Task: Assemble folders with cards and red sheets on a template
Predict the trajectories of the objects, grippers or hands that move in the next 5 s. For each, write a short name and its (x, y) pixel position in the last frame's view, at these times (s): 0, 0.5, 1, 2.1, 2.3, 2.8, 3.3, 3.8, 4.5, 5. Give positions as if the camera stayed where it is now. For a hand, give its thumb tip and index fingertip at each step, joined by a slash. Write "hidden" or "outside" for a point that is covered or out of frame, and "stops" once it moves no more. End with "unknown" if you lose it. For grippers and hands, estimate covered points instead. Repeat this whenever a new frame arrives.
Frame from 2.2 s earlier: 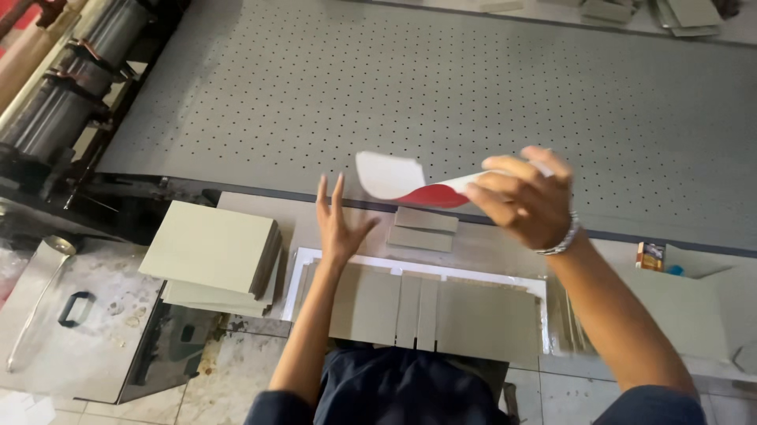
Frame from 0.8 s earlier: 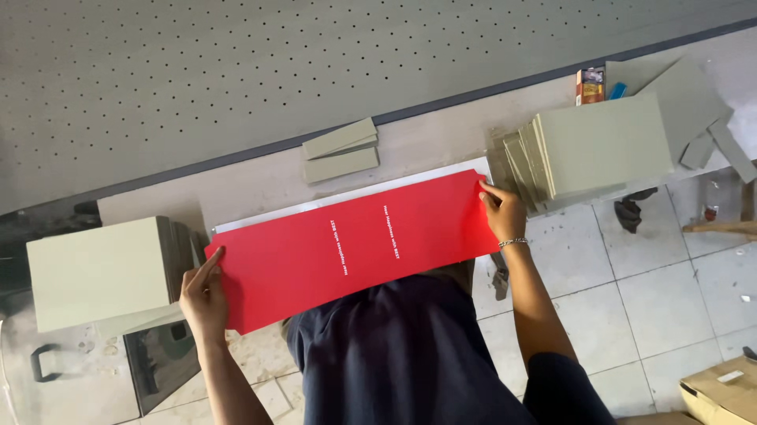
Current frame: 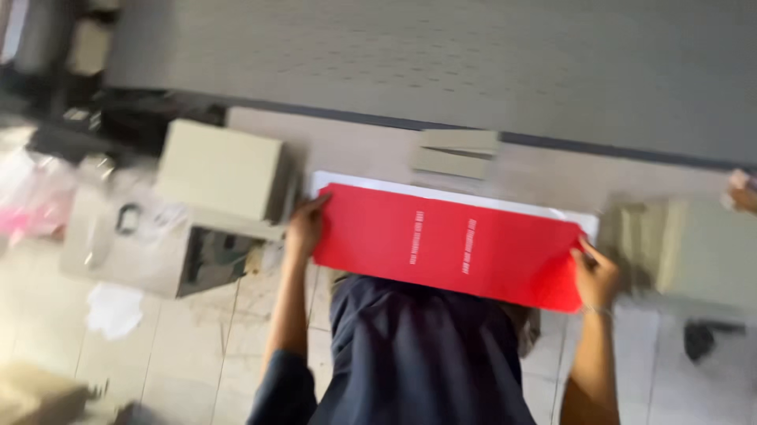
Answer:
red sheet with white back: (447, 244) (433, 246) (432, 245) (450, 240) (449, 240) (449, 235) (445, 242) (456, 208) (749, 44) (749, 44)
left hand: (317, 212)/(328, 195) (315, 216)/(330, 190) (316, 215)/(332, 190) (461, 236)/(465, 214) (435, 236)/(424, 217) (351, 205)/(338, 180) (427, 284)/(448, 261) (338, 208)/(341, 206) (421, 77)/(389, 32) (390, 236)/(373, 198)
right hand: (574, 250)/(582, 239) (576, 252)/(584, 239) (575, 252)/(583, 239) (528, 227)/(560, 201) (537, 228)/(572, 205) (369, 250)/(370, 216) (462, 289)/(452, 250) (575, 241)/(568, 232) (672, 91)/(664, 92) (576, 265)/(592, 252)

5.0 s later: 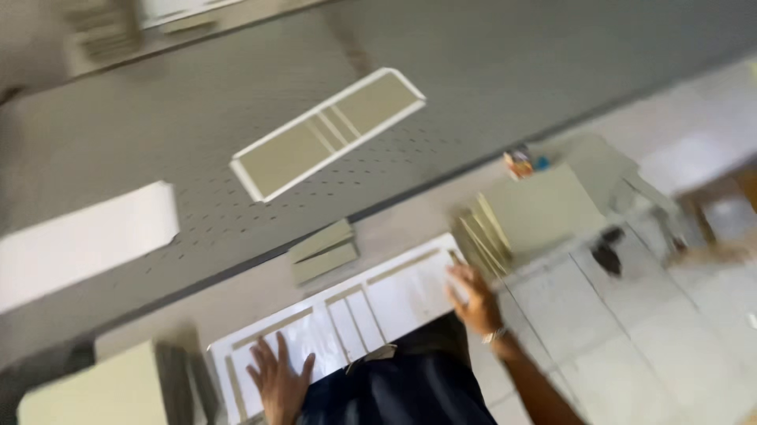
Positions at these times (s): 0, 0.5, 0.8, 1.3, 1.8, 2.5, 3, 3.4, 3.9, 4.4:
large grey card: (544, 210) (539, 208) (538, 216) (427, 297) (422, 295) (422, 295) (409, 302) stops
large grey card: (95, 392) (95, 392) (95, 392) (95, 392) (95, 392) (98, 411) (274, 371) (291, 365) stops
left hand: (311, 358)/(276, 334) (312, 357)/(276, 335) (313, 358)/(278, 334) (317, 352)/(280, 331) (298, 363)/(265, 339) outside/(127, 411) (296, 408)/(301, 386) (310, 398)/(320, 375) (311, 395)/(317, 373) (320, 381)/(316, 360)
right hand: (449, 284)/(449, 269) (554, 249)/(526, 221) (540, 242)/(517, 231) (430, 330)/(408, 323) (423, 330)/(403, 320) (425, 333)/(407, 320) (400, 342)/(398, 298) (392, 328)/(390, 290) (379, 326)/(375, 292) (336, 240)/(320, 223)

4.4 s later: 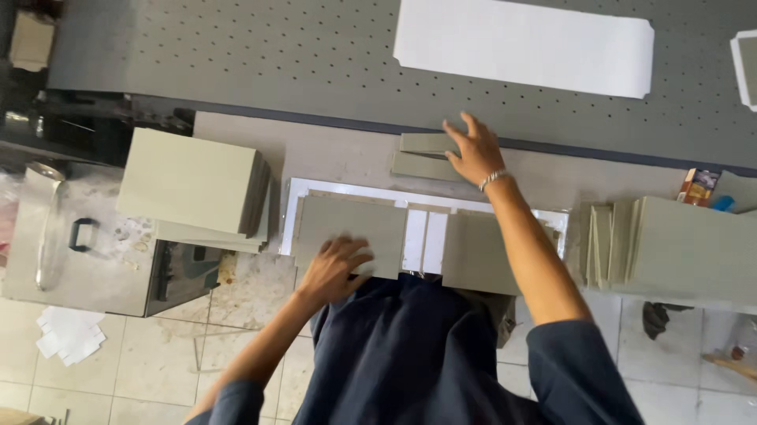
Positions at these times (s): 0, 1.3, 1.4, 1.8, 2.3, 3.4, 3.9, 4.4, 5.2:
red sheet with white back: (524, 44) (524, 44) (524, 44) (524, 44) (524, 44) (656, 125) (597, 211) (477, 189) (477, 256)
left hand: (369, 268)/(374, 250) (399, 273)/(413, 247) (397, 274)/(409, 248) (405, 269)/(412, 244) (417, 257)/(417, 223) (485, 176)/(495, 167) (391, 119)/(417, 128) unknown
right hand: (450, 152)/(447, 126) (430, 266)/(441, 246) (430, 266)/(441, 246) (428, 262)/(437, 243) (485, 218)/(501, 201) (503, 159)/(526, 130) (527, 205)/(554, 192) (617, 178)/(640, 155) (549, 261)/(553, 235)

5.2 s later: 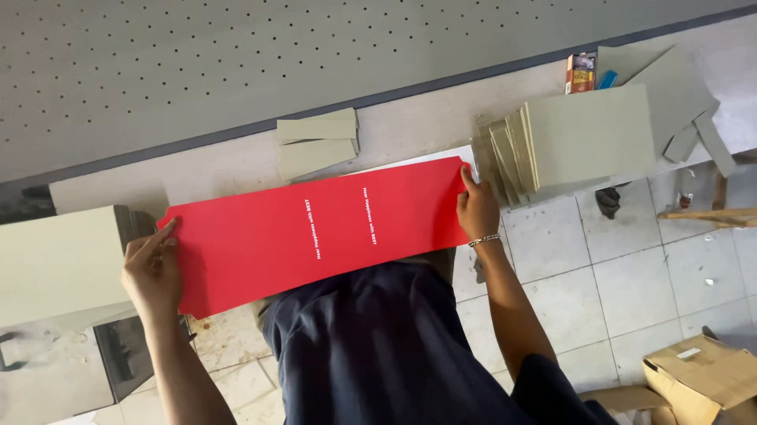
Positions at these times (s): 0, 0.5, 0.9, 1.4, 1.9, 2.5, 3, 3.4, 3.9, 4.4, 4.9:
red sheet with white back: (336, 234) (335, 232) (335, 234) (333, 231) (348, 226) (351, 224) (354, 223) (340, 231) (349, 226) stops
left hand: (167, 242)/(171, 222) (176, 249)/(178, 228) (180, 248)/(182, 229) (187, 259)/(185, 232) (207, 252)/(208, 224) (206, 244)/(205, 221) (205, 240)/(205, 226) (239, 221)/(206, 203) (336, 223)/(325, 198) (260, 225)/(227, 204) (256, 225)/(229, 207)
right hand: (468, 193)/(463, 166) (466, 194)/(461, 167) (466, 195)/(463, 168) (459, 191)/(455, 168) (472, 189)/(465, 170) (472, 192)/(466, 169) (470, 185)/(469, 166) (268, 261)/(249, 235) (411, 185)/(427, 147) (398, 184)/(414, 155) (380, 201)/(386, 170)

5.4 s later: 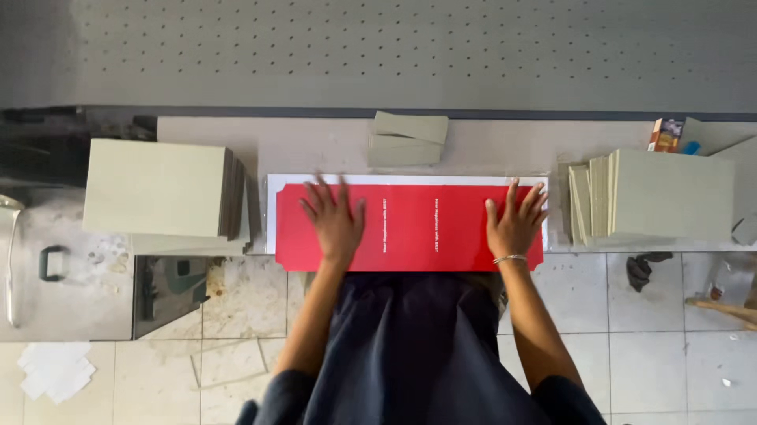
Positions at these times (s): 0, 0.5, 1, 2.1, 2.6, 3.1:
red sheet with white back: (410, 227) (406, 231) (410, 183) (451, 22) stops
large grey card: hidden hidden (328, 189) (396, 24) stops
large grey card: hidden hidden (494, 187) (535, 13) stops
narrow grey card strip: hidden hidden (400, 189) (470, 15) stops
narrow grey card strip: hidden hidden (422, 188) (487, 14) stops
large grey card: hidden hidden (328, 189) (396, 24) stops
narrow grey card strip: hidden hidden (400, 189) (470, 15) stops
narrow grey card strip: hidden hidden (422, 188) (487, 14) stops
left hand: (373, 211)/(355, 183) (386, 260)/(407, 252) (258, 183)/(251, 167) (348, 233)/(319, 201) unknown
right hand: (482, 209)/(508, 186) (426, 261)/(407, 240) (568, 186)/(576, 181) (539, 235)/(563, 220) (620, 251)/(644, 198) (683, 233)/(667, 208)

